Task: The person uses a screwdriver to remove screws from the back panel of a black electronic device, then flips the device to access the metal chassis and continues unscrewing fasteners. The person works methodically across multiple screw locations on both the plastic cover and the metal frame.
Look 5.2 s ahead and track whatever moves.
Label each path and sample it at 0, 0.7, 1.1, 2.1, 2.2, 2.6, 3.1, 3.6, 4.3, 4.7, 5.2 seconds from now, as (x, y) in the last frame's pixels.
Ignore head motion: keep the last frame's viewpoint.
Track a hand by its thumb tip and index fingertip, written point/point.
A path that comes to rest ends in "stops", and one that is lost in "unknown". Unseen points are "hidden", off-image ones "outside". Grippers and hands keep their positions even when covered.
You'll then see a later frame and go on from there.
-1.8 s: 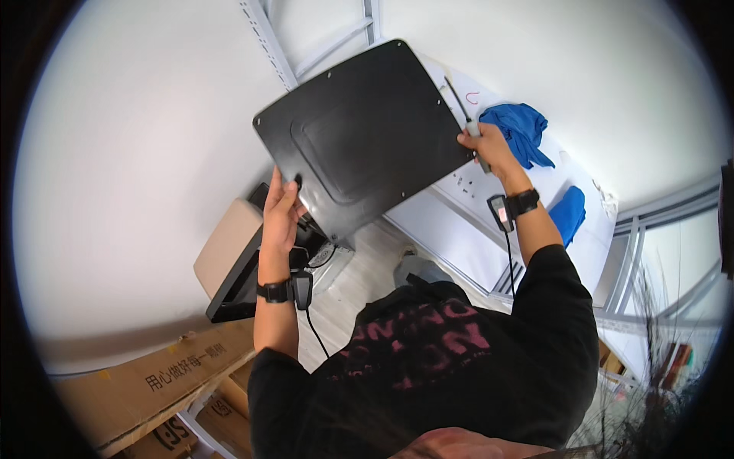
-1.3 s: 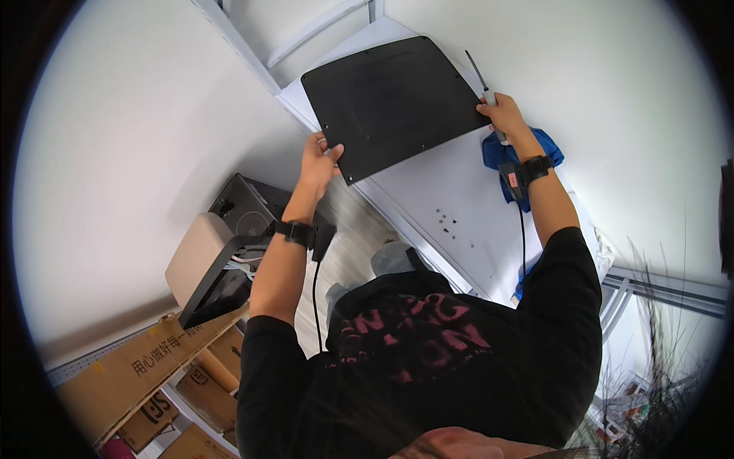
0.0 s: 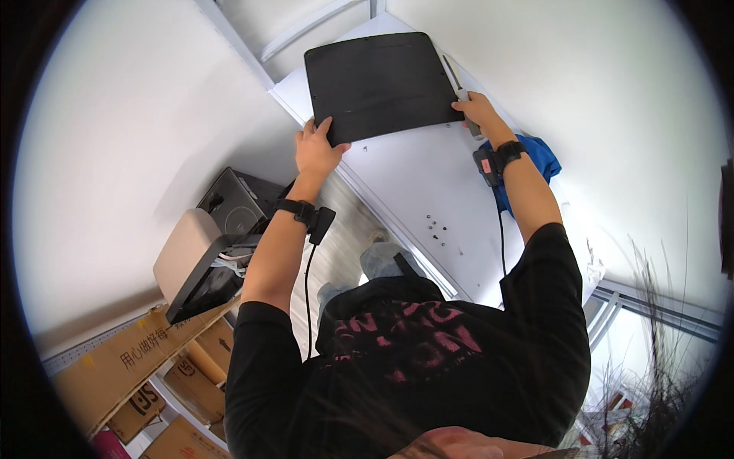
black plastic cover panel: (381, 85) (376, 108) (376, 108) hidden hidden hidden hidden hidden hidden hidden hidden
gray-handled screwdriver: (463, 96) (330, 132) (332, 260) (330, 257) (329, 258) (331, 260) (328, 257) (325, 253) stops
left hand: (343, 147)/(329, 118) (278, 263)/(280, 250) (304, 270)/(311, 264) (299, 236)/(309, 234) (299, 237)/(308, 236) (289, 244)/(301, 239) (284, 235)/(294, 231) (295, 232)/(305, 235) (298, 233)/(305, 229) (299, 234)/(304, 232) (303, 237)/(307, 238)
right hand: (454, 103)/(457, 105) (338, 159)/(326, 120) (335, 267)/(336, 253) (340, 265)/(342, 257) (338, 266)/(341, 258) (342, 270)/(345, 264) (339, 267)/(342, 262) (334, 267)/(336, 264) (333, 269)/(335, 267) (330, 273)/(329, 273) (329, 271)/(337, 267)

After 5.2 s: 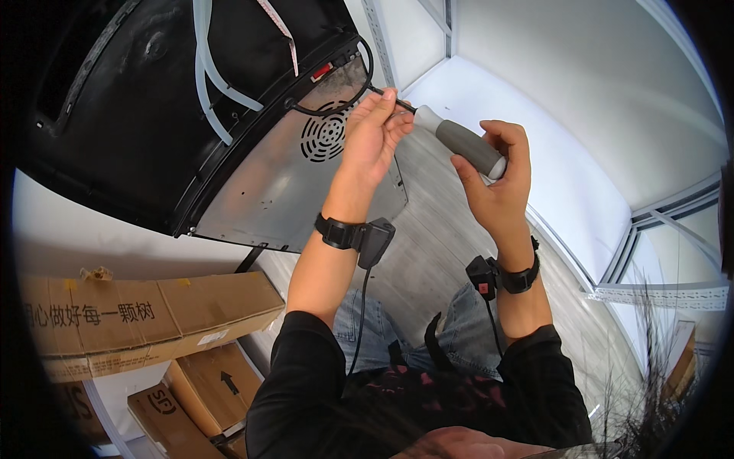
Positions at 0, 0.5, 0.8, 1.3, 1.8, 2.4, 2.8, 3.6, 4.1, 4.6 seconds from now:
gray-handled screwdriver: (434, 123) (432, 124) (432, 128) (433, 120) (434, 124) (430, 126) (428, 123) (431, 121) (422, 134) (417, 139)
right hand: (458, 152)/(484, 126) (457, 153)/(489, 122) (454, 156)/(483, 123) (461, 147)/(488, 125) (460, 146)/(487, 124) (451, 156)/(477, 125) (447, 159)/(476, 127) (459, 143)/(473, 129) (440, 172)/(450, 141) (432, 175)/(441, 144)

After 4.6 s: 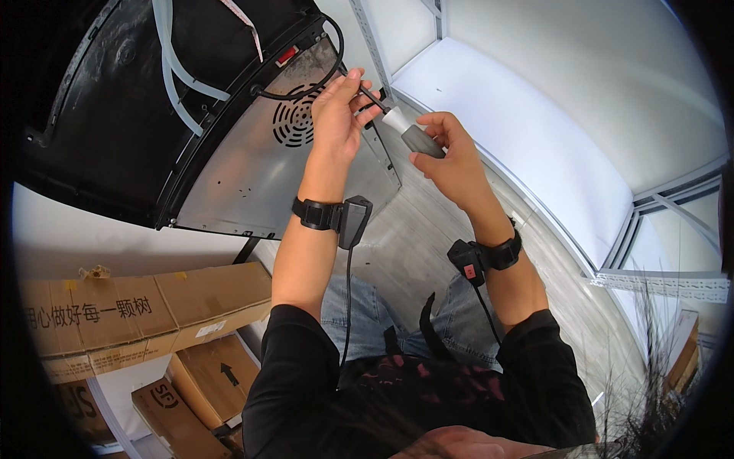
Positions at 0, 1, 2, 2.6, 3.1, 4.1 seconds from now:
left hand: (353, 73)/(362, 73) (348, 77)/(356, 69) (350, 73)/(357, 66) (358, 74)/(368, 79) (359, 79)/(370, 79) (339, 65)/(356, 66)
right hand: (413, 155)/(422, 123) (408, 148)/(411, 132) (399, 162)/(409, 128) (418, 151)/(421, 122) (410, 157)/(417, 127) (417, 156)/(423, 127)

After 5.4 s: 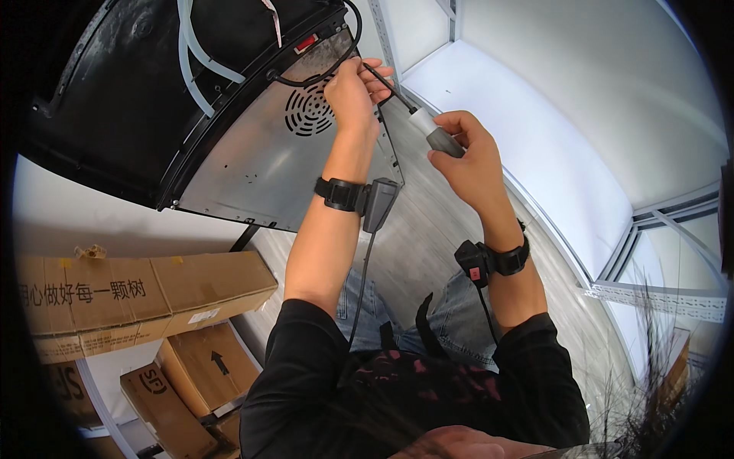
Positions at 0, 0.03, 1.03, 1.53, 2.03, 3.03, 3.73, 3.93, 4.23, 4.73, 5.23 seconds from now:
gray-handled screwdriver: (420, 118) (420, 118) (426, 122) (482, 125) (535, 137) (511, 133) (456, 127) (458, 123) (444, 120) stops
small dark screw: hidden hidden (365, 66) (457, 121) (495, 152) hidden (534, 162) stops
left hand: (354, 60)/(377, 63) (354, 60)/(377, 63) (362, 62)/(387, 65) (414, 117)/(426, 129) (491, 158)/(492, 168) (494, 157)/(495, 163) (406, 100)/(423, 100) (403, 94)/(422, 95) (392, 91)/(409, 92) (388, 90)/(404, 95) (389, 91)/(404, 94)
right hand: (434, 153)/(440, 123) (434, 153)/(440, 123) (442, 156)/(445, 128) (495, 157)/(495, 135) (535, 150)/(537, 145) (515, 150)/(516, 139) (478, 148)/(477, 133) (482, 149)/(488, 131) (469, 145)/(478, 130) (465, 149)/(473, 136) (465, 147)/(474, 136)

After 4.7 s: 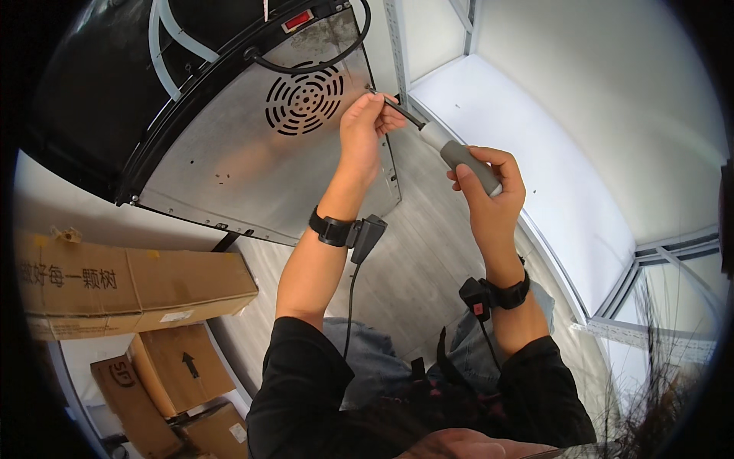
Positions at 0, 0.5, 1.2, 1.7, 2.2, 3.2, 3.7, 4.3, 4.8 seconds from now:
gray-handled screwdriver: (434, 135) (432, 134) (426, 131) (428, 130) (429, 130) (425, 136) (425, 140) (423, 150) (420, 152)
left hand: (377, 95)/(394, 102) (377, 95)/(394, 101) (394, 105)/(413, 128) (394, 98)/(411, 119) (399, 97)/(406, 121) (395, 94)/(405, 118) (394, 94)/(404, 111) (392, 100)/(398, 119) (394, 101)/(397, 119)
right hand: (459, 170)/(470, 154) (458, 167)/(471, 154) (446, 176)/(472, 146) (456, 171)/(489, 148) (452, 176)/(484, 149) (454, 177)/(483, 145) (450, 183)/(478, 146) (437, 187)/(451, 156) (432, 189)/(442, 164)

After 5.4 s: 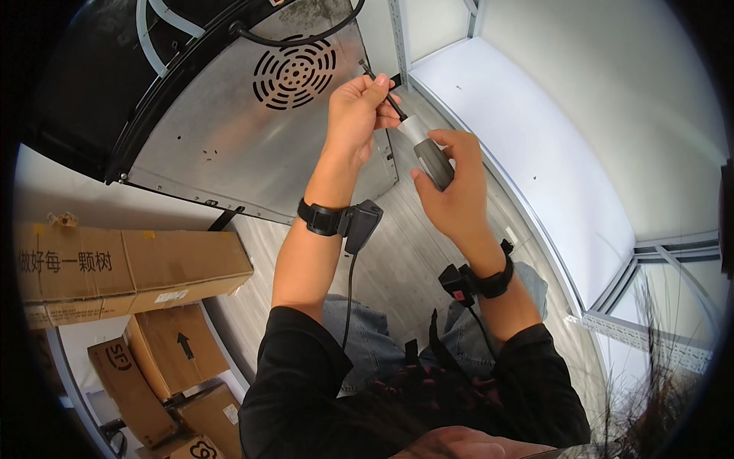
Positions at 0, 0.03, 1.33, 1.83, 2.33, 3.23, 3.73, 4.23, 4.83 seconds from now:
gray-handled screwdriver: (413, 130) (412, 130) (411, 134) (409, 134) (406, 138) (433, 147) (541, 171) (580, 175) (529, 158)
small dark screw: (361, 62) (361, 62) (361, 62) (361, 62) (361, 62) (384, 78) (500, 128) (516, 182) hidden
left hand: (382, 75)/(391, 88) (381, 75)/(390, 88) (378, 74)/(388, 86) (378, 72)/(391, 81) (374, 75)/(388, 81) (376, 72)/(399, 74) (493, 130)/(498, 129) (520, 183)/(519, 180) (486, 173)/(487, 172)
right hand: (428, 169)/(435, 137) (428, 170)/(436, 137) (418, 168)/(426, 138) (420, 167)/(424, 138) (410, 175)/(416, 143) (437, 182)/(446, 149) (540, 196)/(545, 179) (576, 196)/(583, 183) (530, 181)/(538, 164)

